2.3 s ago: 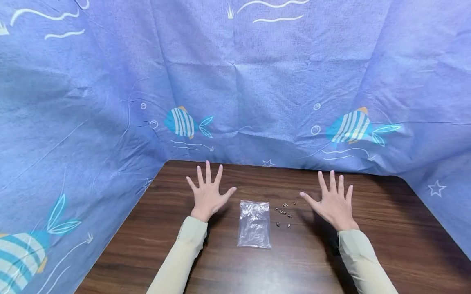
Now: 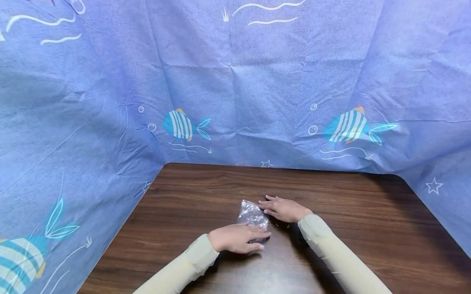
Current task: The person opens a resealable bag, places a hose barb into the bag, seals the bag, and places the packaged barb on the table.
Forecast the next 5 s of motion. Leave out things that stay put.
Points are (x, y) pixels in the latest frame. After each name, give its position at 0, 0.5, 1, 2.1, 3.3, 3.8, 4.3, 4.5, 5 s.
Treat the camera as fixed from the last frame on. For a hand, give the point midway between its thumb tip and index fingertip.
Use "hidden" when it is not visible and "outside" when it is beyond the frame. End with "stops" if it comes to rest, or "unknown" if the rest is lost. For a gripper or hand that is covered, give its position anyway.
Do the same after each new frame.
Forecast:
clear resealable plastic bag: (253, 220) (248, 215) (247, 210) (249, 209) (247, 209) (245, 208) stops
left hand: (269, 243) (260, 239) (250, 231) (253, 210) (261, 208) stops
right hand: (262, 210) (266, 211) (268, 215) (271, 205) (266, 206) (261, 207) stops

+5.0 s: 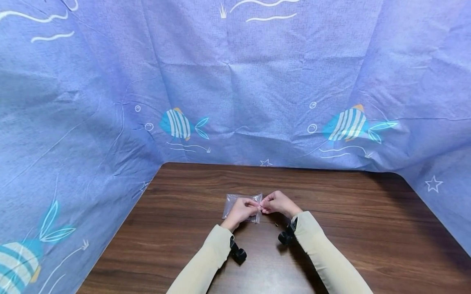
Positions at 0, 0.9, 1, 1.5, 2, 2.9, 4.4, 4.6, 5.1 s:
clear resealable plastic bag: (243, 207) (243, 207) (243, 207) (243, 207) (243, 208) (244, 207) (252, 212) stops
left hand: (261, 210) (259, 209) (259, 209) (259, 210) (259, 211) (259, 209) (248, 209) stops
right hand: (261, 208) (263, 209) (263, 209) (263, 209) (263, 209) (264, 209) (274, 213) stops

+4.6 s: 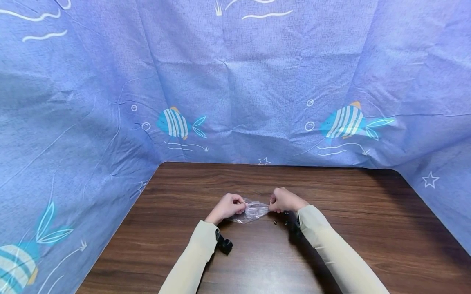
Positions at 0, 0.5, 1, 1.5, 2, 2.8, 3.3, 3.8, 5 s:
left hand: (245, 210) (246, 211) (253, 202) (259, 203) stops
right hand: (273, 211) (274, 209) (272, 207) (271, 206) (270, 202) (282, 202) (284, 204) (284, 206) (279, 201)

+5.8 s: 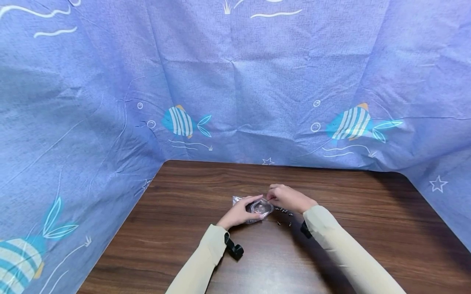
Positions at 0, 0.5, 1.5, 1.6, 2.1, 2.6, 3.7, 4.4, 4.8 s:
small metal hose barb: (284, 209) (284, 209) (284, 209) (284, 209) (284, 209) (284, 208) (283, 206) (276, 201) (270, 201)
right hand: (269, 203) (267, 204) (280, 204) (282, 204) (286, 205) (287, 208) (286, 207) (278, 203) (272, 202)

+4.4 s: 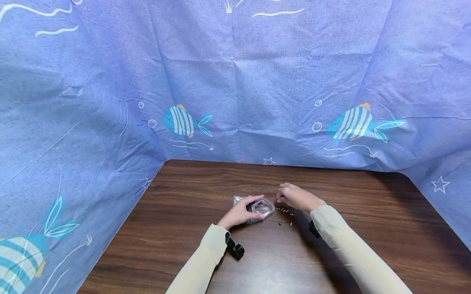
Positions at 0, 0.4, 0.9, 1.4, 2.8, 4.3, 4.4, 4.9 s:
right hand: (279, 202) (273, 202) (268, 202) (267, 203) (289, 199) (298, 205) stops

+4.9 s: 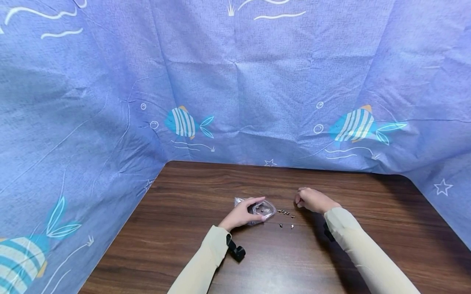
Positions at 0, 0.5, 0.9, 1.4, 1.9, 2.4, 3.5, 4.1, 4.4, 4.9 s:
small metal hose barb: (297, 205) (296, 205) (292, 203) (286, 201) (279, 201) (274, 202) hidden hidden hidden hidden
right hand: (299, 206) (297, 205) (294, 203) (288, 202) (281, 203) (274, 205) (270, 206) (279, 210) (285, 212) (292, 216)

